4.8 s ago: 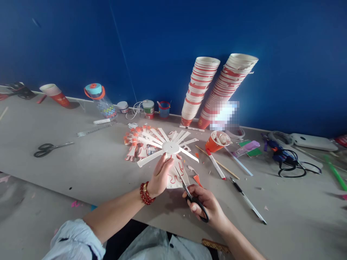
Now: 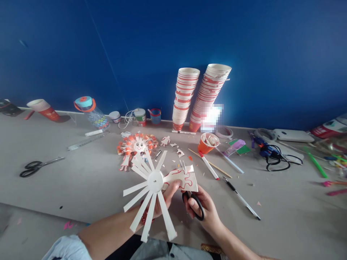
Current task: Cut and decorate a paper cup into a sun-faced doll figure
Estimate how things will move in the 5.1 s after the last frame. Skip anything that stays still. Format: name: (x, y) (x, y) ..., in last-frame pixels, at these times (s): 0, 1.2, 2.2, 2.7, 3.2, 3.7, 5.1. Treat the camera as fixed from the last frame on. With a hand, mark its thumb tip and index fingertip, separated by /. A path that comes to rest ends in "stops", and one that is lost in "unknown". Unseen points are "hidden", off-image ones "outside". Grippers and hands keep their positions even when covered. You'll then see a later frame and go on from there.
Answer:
white fringed paper cup cutout with red outline: hidden (157, 171) (163, 158) (164, 159) (166, 160) (170, 159) (173, 160)
right hand: (189, 198)/(183, 193) (188, 198)/(185, 194) (188, 204)/(186, 199) (190, 200)/(186, 199) (191, 202)/(190, 202) (192, 204)/(189, 203) (190, 208)/(186, 203)

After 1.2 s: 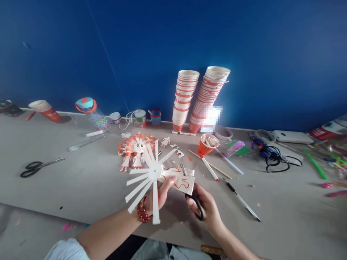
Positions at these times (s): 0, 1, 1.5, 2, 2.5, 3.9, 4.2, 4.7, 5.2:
white fringed paper cup cutout with red outline: (157, 172) (163, 159) (164, 160) (166, 161) (170, 160) stops
black-handled scissors: (190, 192) (190, 196) (191, 196) (191, 197) (192, 198) stops
left hand: (174, 176)/(177, 178) (170, 170)/(163, 180) (172, 170)/(162, 179) (172, 170)/(163, 179) (173, 171)/(166, 177) (170, 168)/(172, 177) (170, 168)/(171, 178) stops
right hand: (187, 198)/(185, 195) (188, 204)/(186, 200) (189, 201)/(186, 199) (191, 203)/(190, 203) (192, 204)/(189, 203) (190, 208)/(186, 204) stops

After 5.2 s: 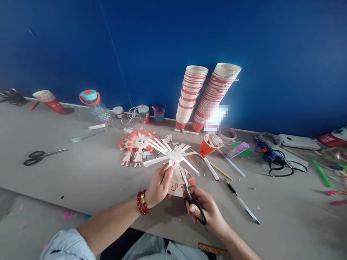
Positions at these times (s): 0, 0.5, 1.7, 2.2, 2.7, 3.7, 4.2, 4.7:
white fringed paper cup cutout with red outline: (174, 158) (174, 158) (174, 159) (174, 160) (175, 161) (177, 161) (182, 160) (174, 167)
black-handled scissors: (190, 198) (190, 197) (191, 197) (191, 197) (192, 197) (194, 196) (199, 195) (195, 198)
left hand: (171, 167)/(173, 177) (172, 168)/(176, 173) (171, 174)/(176, 167) (174, 174)/(180, 171) (174, 174)/(181, 172) (179, 174)/(184, 178) (175, 171)/(177, 172) (163, 173)/(171, 164)
right hand: (190, 207)/(187, 202) (189, 204)/(187, 202) (190, 203)/(187, 201) (188, 202)/(187, 199) (188, 201)/(188, 199) (189, 201)/(189, 198) (193, 205)/(193, 195) (188, 209)/(190, 195)

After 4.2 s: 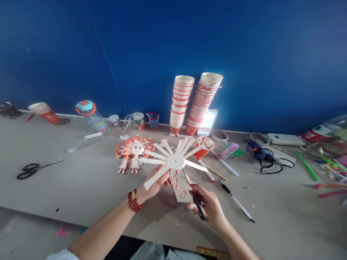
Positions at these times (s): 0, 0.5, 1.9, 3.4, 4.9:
white fringed paper cup cutout with red outline: (176, 163) (169, 171) (176, 196) (181, 197) (188, 198)
black-handled scissors: (194, 197) (191, 200) (206, 211) (197, 208) (197, 205)
left hand: (170, 175)/(172, 176) (157, 177)/(164, 168) (177, 187)/(176, 190) (185, 187)/(180, 192) (190, 185)/(186, 189)
right hand: (188, 207)/(189, 197) (184, 212)/(186, 198) (210, 225)/(193, 205) (188, 214)/(194, 213) (194, 214)/(193, 205)

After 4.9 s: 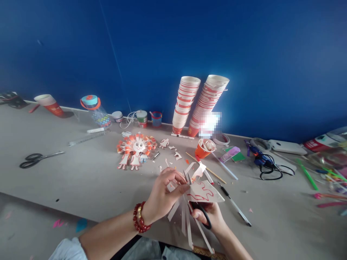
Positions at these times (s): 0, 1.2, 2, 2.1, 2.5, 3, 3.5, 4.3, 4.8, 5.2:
white fringed paper cup cutout with red outline: (188, 196) (187, 195) (190, 196) (190, 196) (191, 197) (193, 199) stops
black-handled scissors: (196, 205) (196, 203) (198, 204) (198, 204) (199, 206) (202, 207) stops
left hand: (190, 184)/(186, 188) (183, 183)/(186, 180) (190, 181)/(189, 186) (190, 181)/(189, 186) (190, 182)/(189, 186) (190, 182)/(190, 186) (191, 182)/(190, 187) (191, 178)/(189, 182) stops
right hand: (193, 213)/(191, 205) (195, 210)/(196, 210) (199, 214)/(188, 202) (199, 213)/(187, 201) (201, 212)/(189, 196) (201, 212)/(191, 198) (199, 210)/(190, 196) (200, 210)/(188, 197) (200, 209)/(187, 195) (200, 208)/(185, 191)

